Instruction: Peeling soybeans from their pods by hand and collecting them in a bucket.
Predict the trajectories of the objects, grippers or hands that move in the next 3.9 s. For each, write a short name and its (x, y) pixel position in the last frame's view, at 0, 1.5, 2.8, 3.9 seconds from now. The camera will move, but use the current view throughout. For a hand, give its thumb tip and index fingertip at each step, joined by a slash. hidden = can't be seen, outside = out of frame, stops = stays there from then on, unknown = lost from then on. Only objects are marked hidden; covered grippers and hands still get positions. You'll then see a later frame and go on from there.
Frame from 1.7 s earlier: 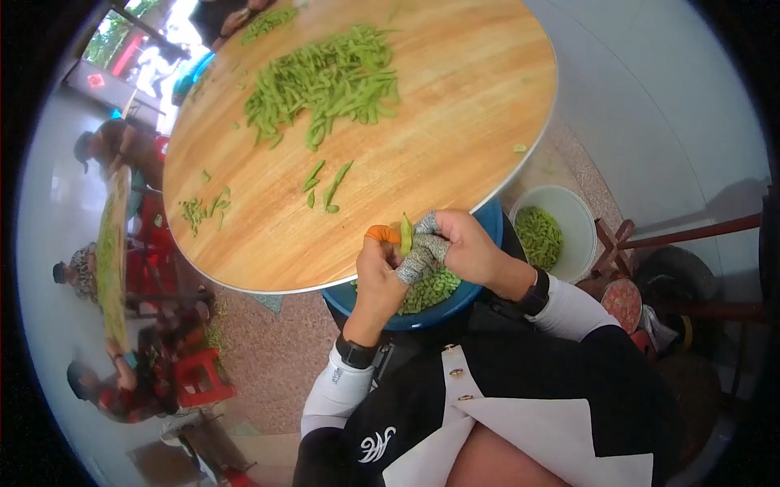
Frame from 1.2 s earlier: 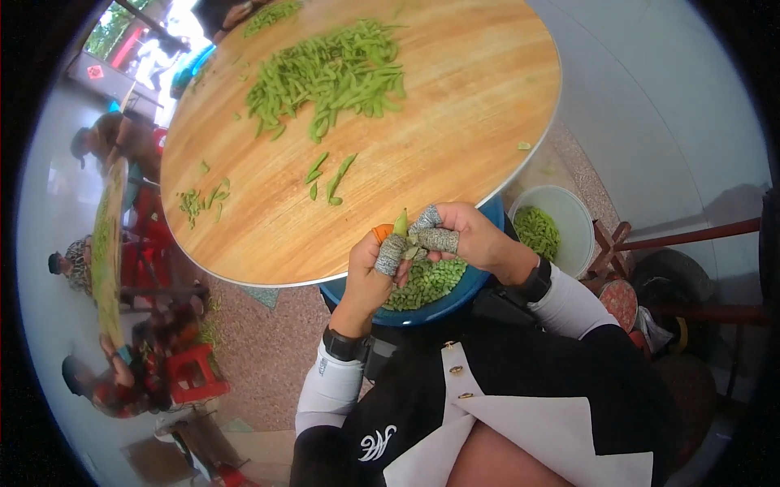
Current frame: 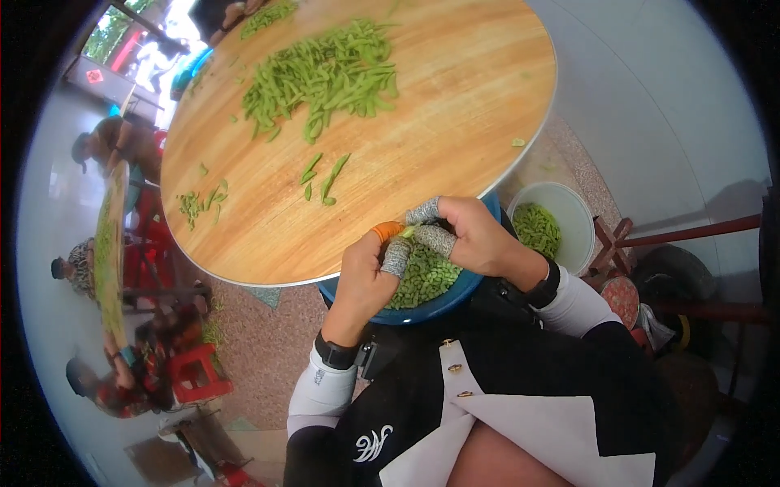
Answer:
green soybean pod: (406, 231) (404, 237) (393, 238) (421, 223)
left hand: (403, 245)/(403, 233) (407, 245)/(406, 227) (398, 248)/(399, 229) (391, 258)/(395, 245)
right hand: (432, 235)/(423, 225) (422, 246)/(416, 235) (426, 250)/(411, 238) (443, 206)/(437, 210)

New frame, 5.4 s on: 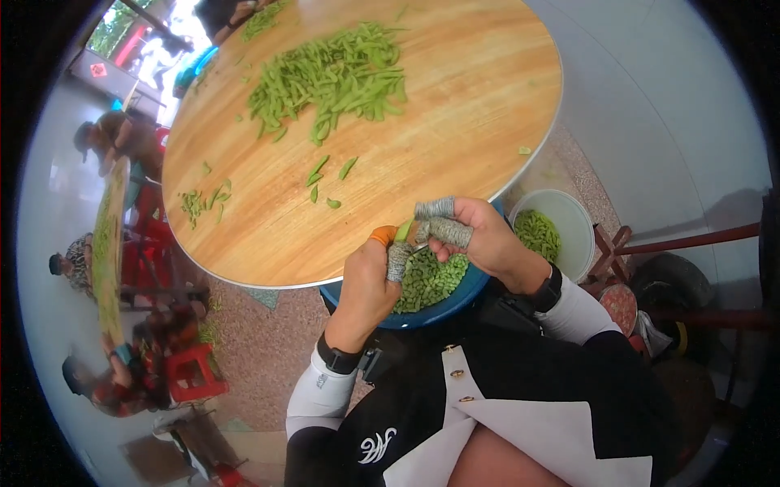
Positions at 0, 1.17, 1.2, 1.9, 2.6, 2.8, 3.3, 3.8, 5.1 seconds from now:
slender green soybean pod: (403, 233) (414, 236) (414, 236) (408, 240) (415, 244) (406, 239) (406, 247) hidden hidden
green soybean pod: (347, 168) (347, 168) (347, 168) (347, 168) (347, 168) (347, 168) (347, 168) (347, 168) (414, 243)
left hand: (398, 262)/(400, 234) (406, 263)/(408, 238) (406, 258)/(407, 239) (404, 251)/(412, 246) (418, 258)/(419, 255) (404, 256)/(403, 238) (405, 253)/(406, 241) (415, 282)/(423, 269) (405, 247)/(410, 249)
right hand: (428, 224)/(417, 220) (421, 235)/(419, 241) (420, 236)/(419, 241) (422, 248)/(415, 242) (429, 254)/(423, 249) (432, 253)/(420, 239) (419, 252)/(409, 246) (545, 219)/(543, 209) (426, 243)/(421, 241)

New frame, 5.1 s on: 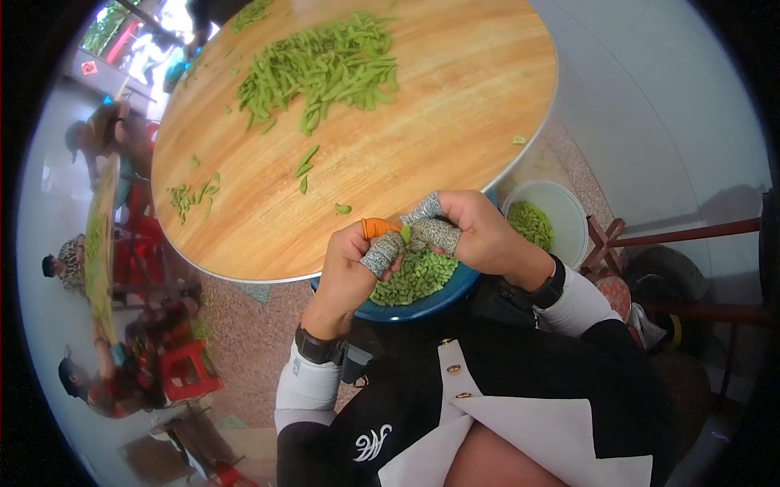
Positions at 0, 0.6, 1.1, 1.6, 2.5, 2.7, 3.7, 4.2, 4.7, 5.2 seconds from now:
left hand: (397, 238)/(402, 240) (395, 240)/(399, 225) (405, 235)/(409, 237) (405, 239)/(407, 242) (399, 237)/(403, 248) (389, 232)/(403, 248) (395, 268)/(396, 236) (391, 265)/(395, 232) (397, 250)/(397, 248) (400, 252)/(396, 241)

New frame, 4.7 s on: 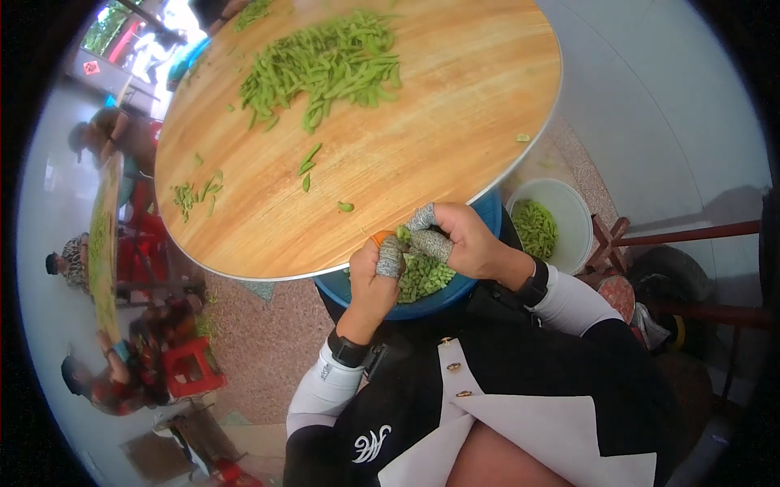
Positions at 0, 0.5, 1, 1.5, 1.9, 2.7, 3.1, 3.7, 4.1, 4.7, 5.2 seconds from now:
green soybean pod: (403, 235) (400, 235) (400, 236) (404, 244) (404, 238) (400, 246) (405, 241) (400, 254) hidden hidden hidden
short green soybean pod: (346, 207) (346, 207) (346, 207) (346, 207) (346, 207) (346, 207) (346, 207) (346, 207) (346, 207) (382, 227) (401, 246)
left hand: (399, 248)/(400, 246) (403, 250)/(399, 239) (398, 253)/(394, 234) (384, 238)/(400, 245) (402, 246)/(407, 248) (391, 260)/(401, 247) (379, 254)/(383, 239) (399, 261)/(396, 256) (376, 237)/(369, 224) (379, 236)/(373, 220) (402, 261)/(391, 237)
right hand: (415, 239)/(412, 236) (409, 240)/(407, 239) (408, 240)/(409, 242) (416, 244)/(410, 243) (418, 243)/(409, 232) (419, 250)/(416, 240) (417, 236)/(413, 230) (415, 253)/(410, 249) (563, 210)/(559, 202) (420, 232)/(410, 232) (419, 246)/(409, 248)

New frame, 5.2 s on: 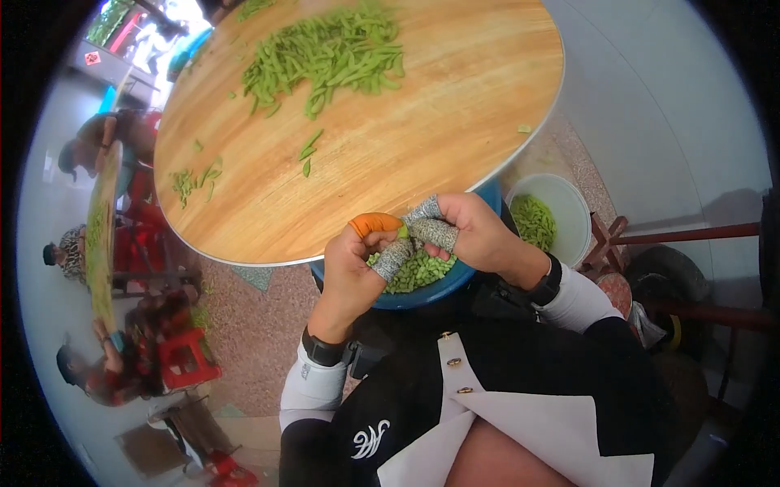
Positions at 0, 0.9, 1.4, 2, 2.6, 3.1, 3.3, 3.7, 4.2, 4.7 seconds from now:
long green soybean pod: (313, 139) (313, 139) (313, 139) (313, 139) (313, 139) (313, 139) (315, 135) (321, 135) (407, 210) (410, 199)
plump green soybean pod: (307, 152) (307, 152) (307, 152) (307, 152) (307, 152) (307, 152) (319, 152) (346, 153) (380, 150) (380, 150)
left hand: (402, 246)/(391, 223) (399, 239)/(399, 231) (397, 230)/(395, 223) (401, 237)/(404, 238) (400, 240)/(398, 227) (376, 225)/(369, 209) (312, 147)/(304, 138) (316, 136)/(314, 130) (391, 215)/(396, 215) (405, 224)/(403, 217)
right hand: (420, 232)/(410, 234) (414, 235)/(408, 228) (413, 226)/(409, 224) (418, 233)/(406, 221) (421, 239)/(418, 231) (557, 207)/(554, 195) (564, 214)/(559, 206) (463, 201)/(458, 193) (421, 195)/(412, 197) (423, 211)/(420, 219)

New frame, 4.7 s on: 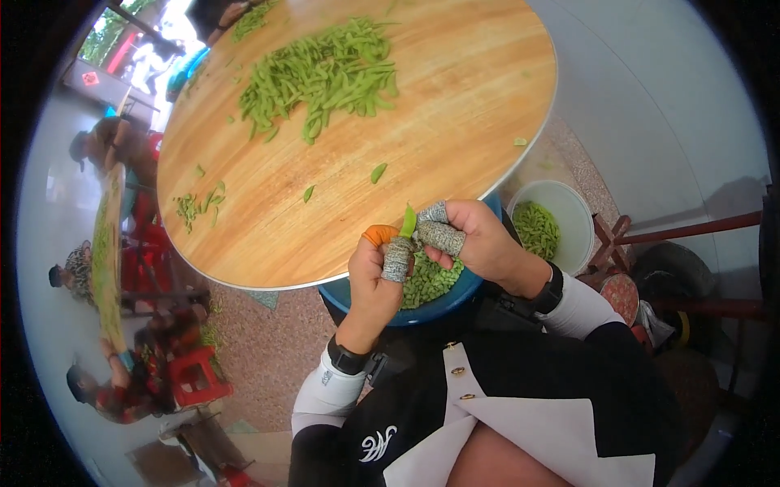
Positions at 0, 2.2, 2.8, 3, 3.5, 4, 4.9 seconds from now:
long green soybean pod: (408, 223) (405, 244) (410, 244) (410, 245) (407, 246) (404, 242) (386, 224)
left hand: (405, 246)/(403, 239) (406, 260)/(401, 244) (404, 265)/(403, 246) (402, 267)/(406, 251) (404, 266)/(400, 244) (399, 262)/(397, 240) (394, 236)/(393, 233)
right hand: (422, 233)/(419, 241) (426, 238)/(418, 243) (424, 249)/(419, 250) (421, 251)/(420, 253) (416, 244)/(414, 245) (413, 242)/(415, 246) (403, 227)/(397, 224)

